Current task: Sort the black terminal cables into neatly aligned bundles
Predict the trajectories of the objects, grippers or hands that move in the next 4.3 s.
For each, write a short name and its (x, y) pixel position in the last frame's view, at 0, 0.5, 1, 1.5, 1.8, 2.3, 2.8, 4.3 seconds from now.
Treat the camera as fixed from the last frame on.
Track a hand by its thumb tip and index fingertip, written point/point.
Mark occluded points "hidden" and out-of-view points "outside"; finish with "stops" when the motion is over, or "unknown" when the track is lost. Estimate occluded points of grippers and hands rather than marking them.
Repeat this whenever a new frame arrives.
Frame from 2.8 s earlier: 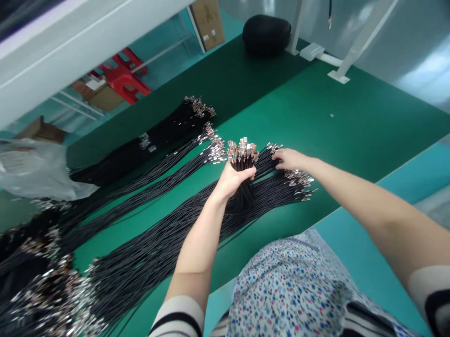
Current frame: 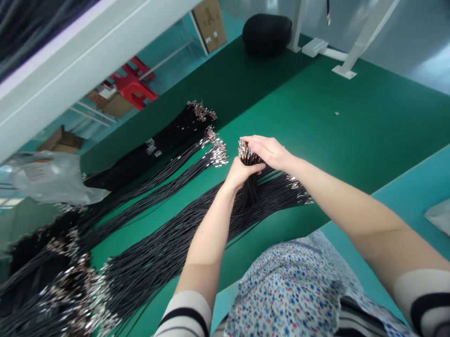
bundle of long black terminal cables: (248, 189) (246, 190) (252, 192) (250, 191) (247, 188) (248, 190) (245, 193) (230, 193)
left hand: (267, 165)/(260, 162) (261, 164)/(256, 163) (268, 170)/(267, 157) (263, 168)/(259, 171) (260, 165)/(259, 163) (262, 167)/(261, 159) (257, 170)/(253, 169) (235, 168)/(234, 165)
right hand: (249, 141)/(237, 140) (280, 170)/(279, 170) (269, 166)/(270, 169) (282, 164)/(278, 165) (279, 169)/(277, 169) (270, 161)/(267, 163) (258, 160)/(253, 157) (264, 162)/(263, 163)

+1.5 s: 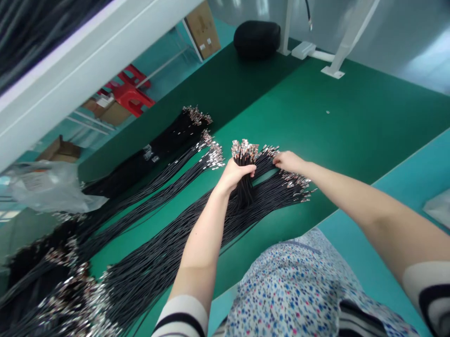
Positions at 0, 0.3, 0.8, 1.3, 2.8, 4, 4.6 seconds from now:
bundle of long black terminal cables: (244, 190) (241, 188) (243, 190) (239, 192) (223, 193) (213, 206) (149, 225)
left hand: (256, 167)/(252, 170) (254, 165)/(253, 163) (255, 167)/(254, 159) (249, 169)/(246, 168) (228, 168)/(227, 165) (199, 193)/(192, 187) (85, 208)/(99, 209)
right hand: (276, 163)/(273, 165) (274, 168)/(272, 168) (263, 160)/(260, 163) (252, 160)/(247, 157) (257, 161)/(256, 162) (235, 191)/(231, 185) (227, 200)/(221, 190)

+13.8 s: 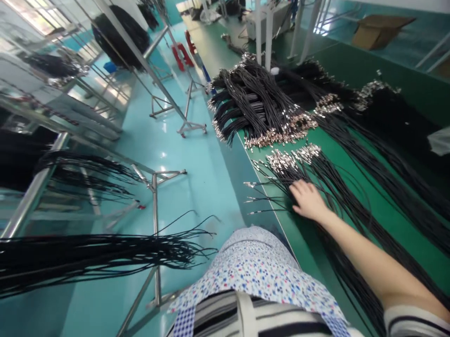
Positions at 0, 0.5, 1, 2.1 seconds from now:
bundle of long black terminal cables: hidden (26, 298) (17, 336) (78, 285)

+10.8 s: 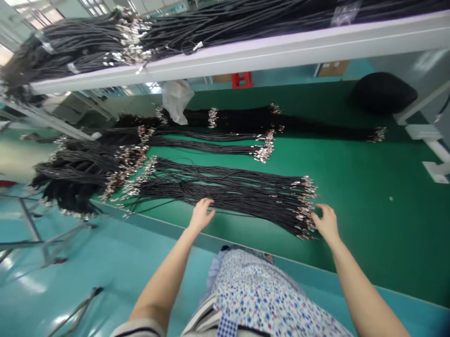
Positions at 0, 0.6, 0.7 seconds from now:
left hand: (213, 208)/(214, 201) (272, 175)/(272, 173) (277, 179)/(277, 174)
right hand: (313, 212)/(316, 206) (291, 256)/(291, 251) (280, 256)/(280, 250)

